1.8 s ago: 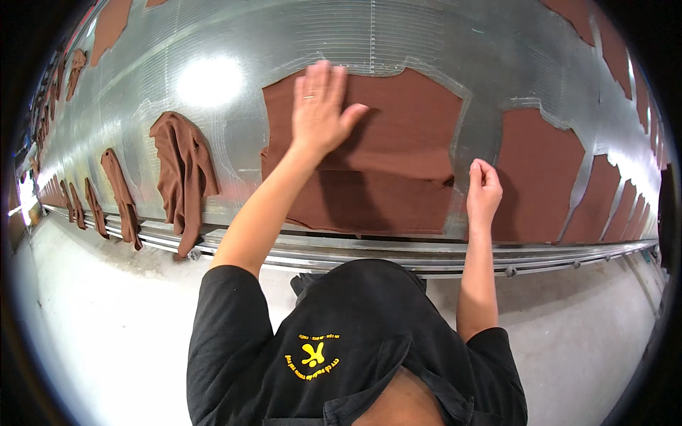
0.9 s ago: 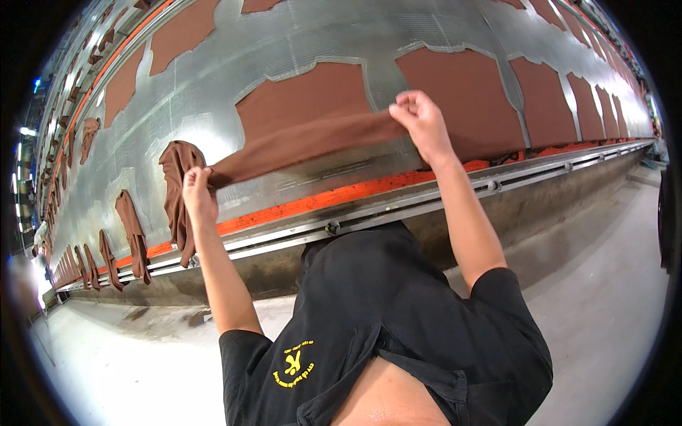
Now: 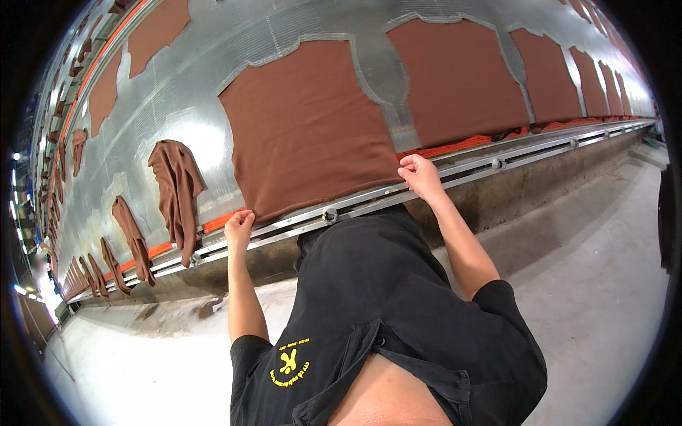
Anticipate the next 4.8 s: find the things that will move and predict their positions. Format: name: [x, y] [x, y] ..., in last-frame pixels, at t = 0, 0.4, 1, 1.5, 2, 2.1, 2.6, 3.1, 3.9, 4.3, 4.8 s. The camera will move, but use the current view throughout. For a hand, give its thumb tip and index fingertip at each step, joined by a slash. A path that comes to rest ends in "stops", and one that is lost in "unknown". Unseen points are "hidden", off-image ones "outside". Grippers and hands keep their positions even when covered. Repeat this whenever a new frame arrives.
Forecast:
brown fabric shirt panel: [309, 126] [306, 115] [305, 111] [307, 114] [297, 117] stops
left hand: [250, 212]/[247, 210] [260, 150]/[244, 133] [366, 117]/[361, 85] [361, 145]/[349, 111] [386, 187]/[388, 169] [338, 182]/[337, 173] [249, 188]/[242, 189] [256, 180]/[252, 167] [228, 213]/[217, 196] [246, 276]/[238, 267] [225, 260]/[224, 251]
right hand: [399, 167]/[401, 164] [381, 127]/[388, 128] [384, 137]/[394, 137] [390, 142]/[394, 140] [367, 138]/[372, 118] [338, 132]/[342, 105] [298, 117]/[298, 86] [272, 128]/[267, 99] [273, 200]/[258, 175] [304, 89]/[315, 65] [327, 139]/[339, 123]

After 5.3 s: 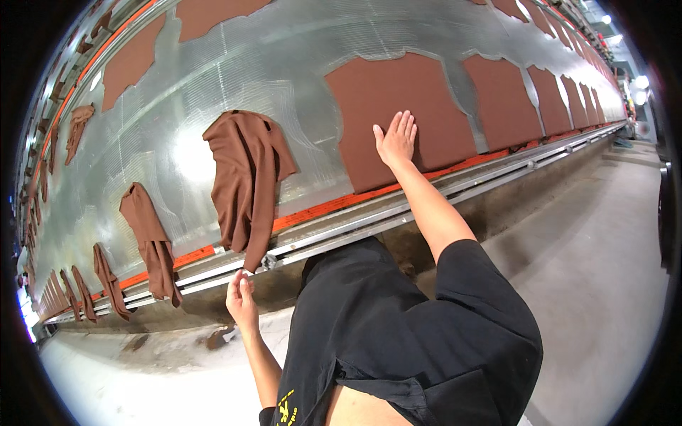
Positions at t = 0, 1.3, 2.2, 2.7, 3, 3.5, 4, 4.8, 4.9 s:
brown fabric shirt panel: [247, 179] [255, 176] [375, 342] [389, 312] [407, 316] [338, 316] [216, 232] [252, 166] [250, 166]
left hand: [242, 280]/[239, 271] [236, 223]/[227, 225] [344, 302]/[345, 293] [357, 298]/[361, 293] [421, 272]/[422, 273] [299, 278]/[310, 276] [138, 230]/[145, 210] [199, 223]/[201, 224] [195, 205]/[196, 206]
right hand: [377, 126]/[403, 112] [270, 227]/[283, 232] [457, 350]/[448, 336] [377, 333]/[382, 324] [440, 352]/[438, 346] [412, 333]/[410, 329] [392, 182]/[387, 166] [334, 169]/[340, 163] [327, 154]/[333, 149]

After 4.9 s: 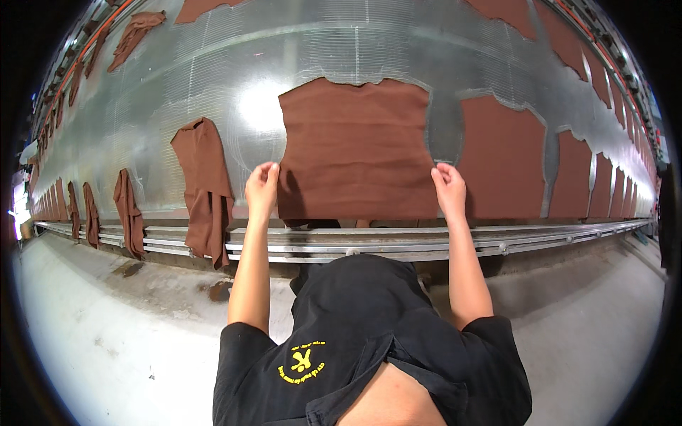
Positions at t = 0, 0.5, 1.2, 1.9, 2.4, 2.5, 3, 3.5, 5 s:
left hand: [275, 167]/[272, 167] [290, 134]/[288, 136] [268, 107]/[266, 96] [282, 120]/[279, 113] [282, 122]/[279, 115] [283, 122]/[280, 115] [288, 121]/[284, 114] [297, 118]/[286, 106] [389, 124]/[379, 91]
right hand: [433, 171]/[438, 166] [415, 138]/[415, 140] [440, 112]/[435, 112] [425, 124]/[422, 126] [423, 129]/[421, 130] stops

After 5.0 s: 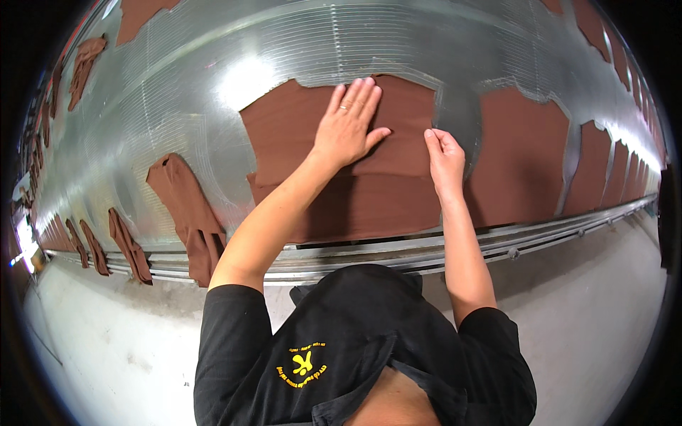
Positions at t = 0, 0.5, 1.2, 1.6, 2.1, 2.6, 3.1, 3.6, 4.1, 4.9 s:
brown fabric shirt panel: [346, 165] [345, 160] [344, 160] [343, 152] [351, 196] [345, 179] [345, 165] stops
left hand: [387, 128]/[372, 85] [422, 129]/[417, 86] [283, 121]/[255, 99] [270, 217]/[264, 220] [236, 239]/[226, 227] [262, 247]/[264, 241] [294, 207]/[275, 184] [425, 222]/[432, 187] [283, 210]/[269, 202] [271, 211]/[264, 196]
right hand: [428, 131]/[426, 131] [430, 136]/[427, 135] [449, 157]/[447, 155] [430, 200]/[435, 199] [458, 220]/[460, 223] [428, 238]/[426, 234] [427, 197]/[435, 194] [435, 183]/[441, 181] [387, 112]/[404, 77] [279, 140]/[267, 105]

